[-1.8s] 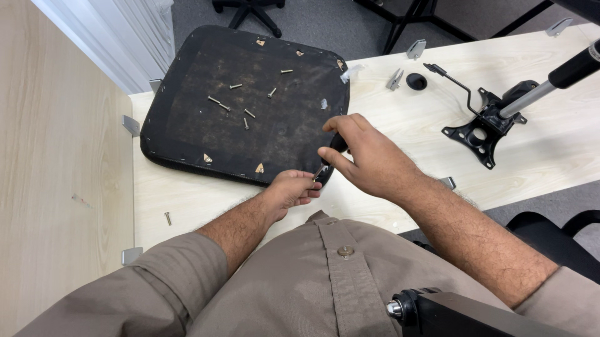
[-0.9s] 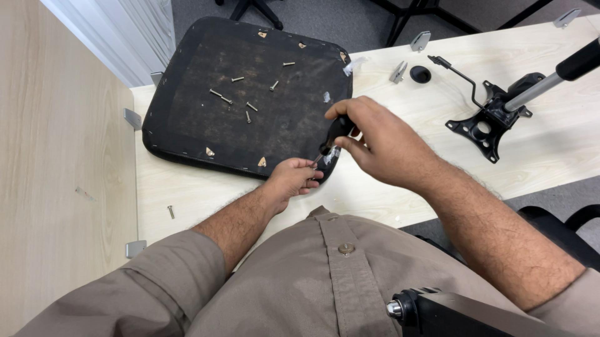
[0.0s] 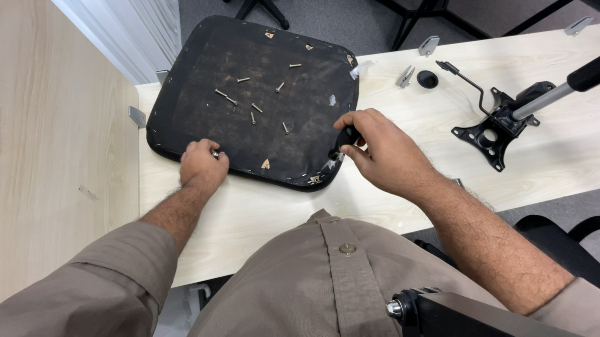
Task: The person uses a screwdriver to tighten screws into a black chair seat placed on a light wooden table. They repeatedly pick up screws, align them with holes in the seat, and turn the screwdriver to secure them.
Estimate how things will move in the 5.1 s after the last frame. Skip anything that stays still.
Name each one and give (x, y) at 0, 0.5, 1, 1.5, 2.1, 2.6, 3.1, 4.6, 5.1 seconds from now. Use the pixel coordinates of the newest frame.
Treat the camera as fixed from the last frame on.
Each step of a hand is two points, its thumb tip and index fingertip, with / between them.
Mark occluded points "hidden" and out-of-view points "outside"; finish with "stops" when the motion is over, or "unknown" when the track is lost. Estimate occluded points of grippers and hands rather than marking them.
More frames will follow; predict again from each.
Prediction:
black chair seat: (253, 101) (253, 100) (255, 103) (257, 108) (258, 110) (259, 111) (269, 120) stops
black-handled screwdriver: (342, 143) (337, 152) (336, 154) (353, 148) (356, 146) (326, 142) (332, 146) (324, 155) (320, 151)
silver screw: (266, 166) (266, 166) (266, 166) (266, 166) (266, 166) (266, 166) (266, 166) (266, 166) (311, 190)
left hand: (223, 157)/(215, 150) (219, 162)/(211, 152) (222, 169)/(213, 155) (235, 180)/(223, 168) (238, 186)/(227, 169) (237, 190)/(230, 169) (256, 200)/(252, 182) stops
right hand: (343, 151)/(340, 130) (335, 161)/(333, 141) (331, 163)/(335, 142) (348, 154)/(353, 133) (351, 153)/(355, 134) (326, 151)/(328, 129) (331, 155)/(334, 133) (332, 163)/(316, 153) (319, 157)/(310, 144)

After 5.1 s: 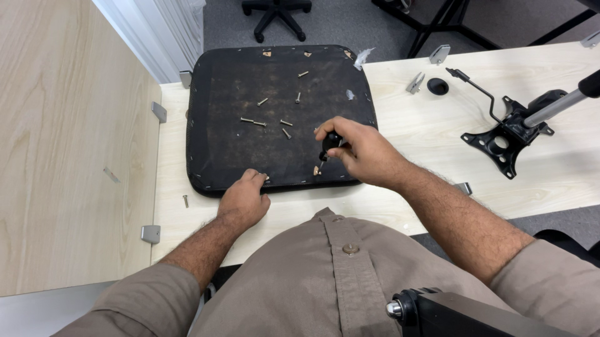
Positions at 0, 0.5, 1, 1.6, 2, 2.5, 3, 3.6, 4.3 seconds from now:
left hand: (263, 198)/(261, 178) (266, 197)/(262, 178) (336, 131)/(326, 126) (337, 139)/(324, 133) (338, 140)/(323, 135) (331, 136)/(316, 128) (325, 134)/(313, 116) (325, 130)/(321, 120) (324, 134)/(320, 124)
right hand: (327, 152)/(318, 139) (322, 160)/(315, 144) (325, 159)/(323, 140) (321, 152)/(335, 126) (329, 144)/(338, 136) (320, 151)/(312, 130) (324, 147)/(323, 128) (322, 147)/(318, 128) (321, 148)/(322, 124)

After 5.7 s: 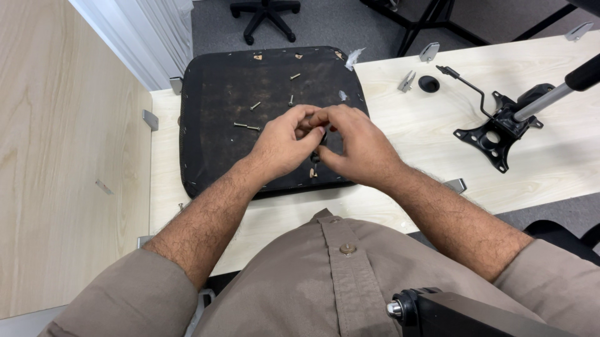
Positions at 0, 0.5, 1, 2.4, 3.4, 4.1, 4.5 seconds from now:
left hand: (321, 132)/(318, 114) (322, 132)/(318, 119) (325, 135)/(315, 126) (325, 127)/(317, 123) (322, 131)/(319, 120) (326, 132)/(314, 127) (326, 132)/(316, 120)

